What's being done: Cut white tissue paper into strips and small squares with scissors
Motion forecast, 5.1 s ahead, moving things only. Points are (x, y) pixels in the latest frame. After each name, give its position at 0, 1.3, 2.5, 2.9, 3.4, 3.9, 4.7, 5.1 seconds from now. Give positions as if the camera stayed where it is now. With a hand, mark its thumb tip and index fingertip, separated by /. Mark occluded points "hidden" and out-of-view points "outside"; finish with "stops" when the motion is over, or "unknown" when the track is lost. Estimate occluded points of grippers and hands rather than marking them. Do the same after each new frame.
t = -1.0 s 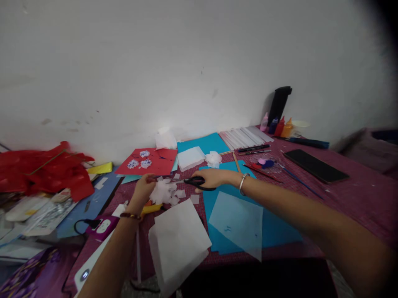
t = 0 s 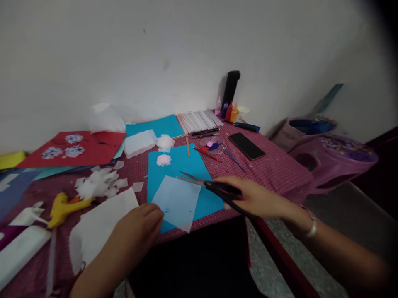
black-handled scissors: (211, 186) (215, 234) (196, 230) (195, 231) (189, 229) (199, 232) (185, 230) (186, 232)
translucent white tissue sheet: (177, 202) (176, 203) (176, 212) stops
white tissue strip: hidden hidden hidden hidden hidden (185, 245) (179, 248) (179, 252)
left hand: (158, 217)/(164, 217) (182, 240)/(189, 235) (180, 256)/(191, 248) (178, 260)/(189, 253) (169, 263)/(176, 251) (164, 249)/(175, 243) (162, 254)/(174, 248) (162, 259)/(174, 252)
right hand: (224, 205)/(211, 185) (223, 248)/(218, 244) (201, 239)/(206, 242) (199, 239)/(204, 243) (194, 236)/(199, 243) (204, 240)/(205, 246) (187, 241)/(194, 240) (190, 244)/(197, 238)

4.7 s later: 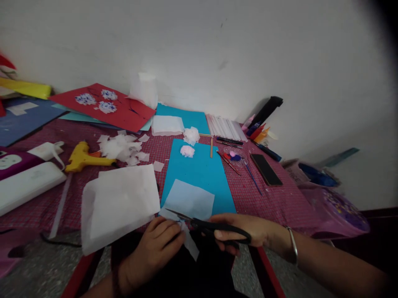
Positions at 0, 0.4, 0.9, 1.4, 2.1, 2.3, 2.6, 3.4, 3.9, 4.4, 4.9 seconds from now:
black-handled scissors: (205, 225) (205, 227) (224, 230) (224, 202) (223, 173) (224, 181) (226, 187) (228, 196) (220, 192) (220, 188) (219, 182)
translucent white tissue sheet: (188, 203) (188, 203) (192, 205) (209, 182) stops
white tissue strip: (188, 239) (187, 243) (161, 197) (198, 172) (199, 186) (199, 186) (205, 177) (235, 169) (219, 167) (219, 164) (202, 160)
left hand: (178, 239)/(187, 238) (177, 244)/(187, 242) (166, 187)/(165, 188) (214, 170)/(212, 171) (189, 152)/(184, 152) (182, 164)/(170, 163) (191, 161)/(184, 160) (211, 159)/(204, 147) (201, 163)/(194, 148) (203, 165)/(197, 149) (183, 144)/(177, 139)
right hand: (213, 238)/(207, 238) (215, 241)/(209, 237) (240, 256)/(223, 230) unknown

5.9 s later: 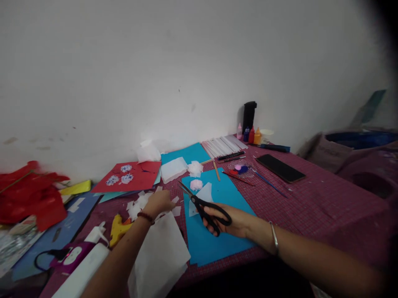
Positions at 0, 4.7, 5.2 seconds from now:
black-handled scissors: (200, 204) (144, 225) (146, 224)
white tissue strip: (163, 214) (139, 207) (131, 205)
left hand: (176, 198)/(173, 195) (140, 209)/(140, 202) unknown
right hand: (204, 208)/(203, 214) (134, 224)/(140, 223) (136, 222)/(141, 223)

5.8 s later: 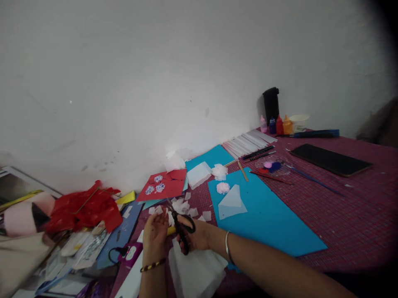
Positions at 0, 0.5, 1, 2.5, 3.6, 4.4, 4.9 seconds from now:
black-handled scissors: (178, 225) (180, 217) (193, 218) (198, 215) (219, 196) (224, 193) (239, 174)
white tissue strip: (158, 210) (153, 207) (168, 202) (183, 199) (193, 186) (209, 188) (203, 193)
left hand: (156, 208)/(159, 205) (150, 204)/(154, 202) (163, 199)/(165, 197) (181, 205)/(177, 194) (191, 183)/(191, 181) (206, 183)/(210, 182) (201, 188)/(202, 189)
right hand: (178, 215)/(177, 234) (178, 217)/(181, 226) (197, 221)/(197, 226) (203, 216)/(201, 225) (225, 192)/(218, 204) (233, 187)/(224, 202) (246, 171)/(238, 183)

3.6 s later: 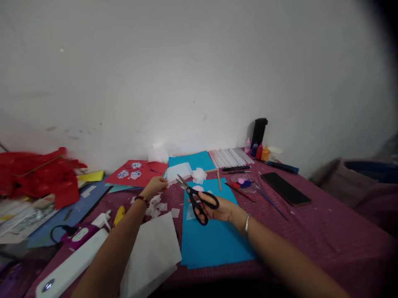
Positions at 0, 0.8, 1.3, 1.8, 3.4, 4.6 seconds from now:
black-handled scissors: (193, 195) (199, 193) (217, 180) (222, 183) (236, 174) outside
translucent white tissue sheet: (192, 210) (192, 210) (192, 210) (192, 210) (192, 199) (211, 234)
white tissue strip: (171, 181) (186, 186) (179, 189) hidden hidden hidden
left hand: (169, 178)/(170, 176) (185, 181)/(188, 182) (178, 184)/(179, 186) unknown
right hand: (200, 192)/(190, 202) (208, 190)/(195, 202) (223, 180)/(213, 188) (227, 182)/(220, 190) (239, 179)/(231, 181) outside

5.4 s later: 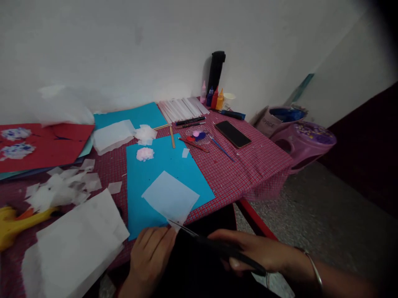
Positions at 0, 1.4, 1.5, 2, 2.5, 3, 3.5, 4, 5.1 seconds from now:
black-handled scissors: (215, 246) (211, 247) (211, 250) (215, 226) (227, 210) (224, 210) (224, 208) (224, 206) (241, 225)
translucent white tissue sheet: (170, 198) (173, 199) (173, 199) (173, 199) (173, 199) (173, 199) (173, 199) (171, 195) (181, 193)
left hand: (169, 238)/(177, 234) (128, 225)/(125, 234) (114, 211)/(107, 217) (191, 140)/(190, 140) (161, 171)/(159, 169) (161, 185)/(164, 183) (163, 175)/(166, 172) (183, 220)/(185, 223) (170, 187)/(162, 193)
right hand: (231, 271)/(207, 246) (225, 263)/(209, 259) (228, 268)/(207, 260) (243, 248)/(216, 233) (243, 222)/(221, 219) (238, 226)/(218, 218) (237, 223)/(219, 217) (237, 222)/(221, 217) (265, 222)/(242, 234)

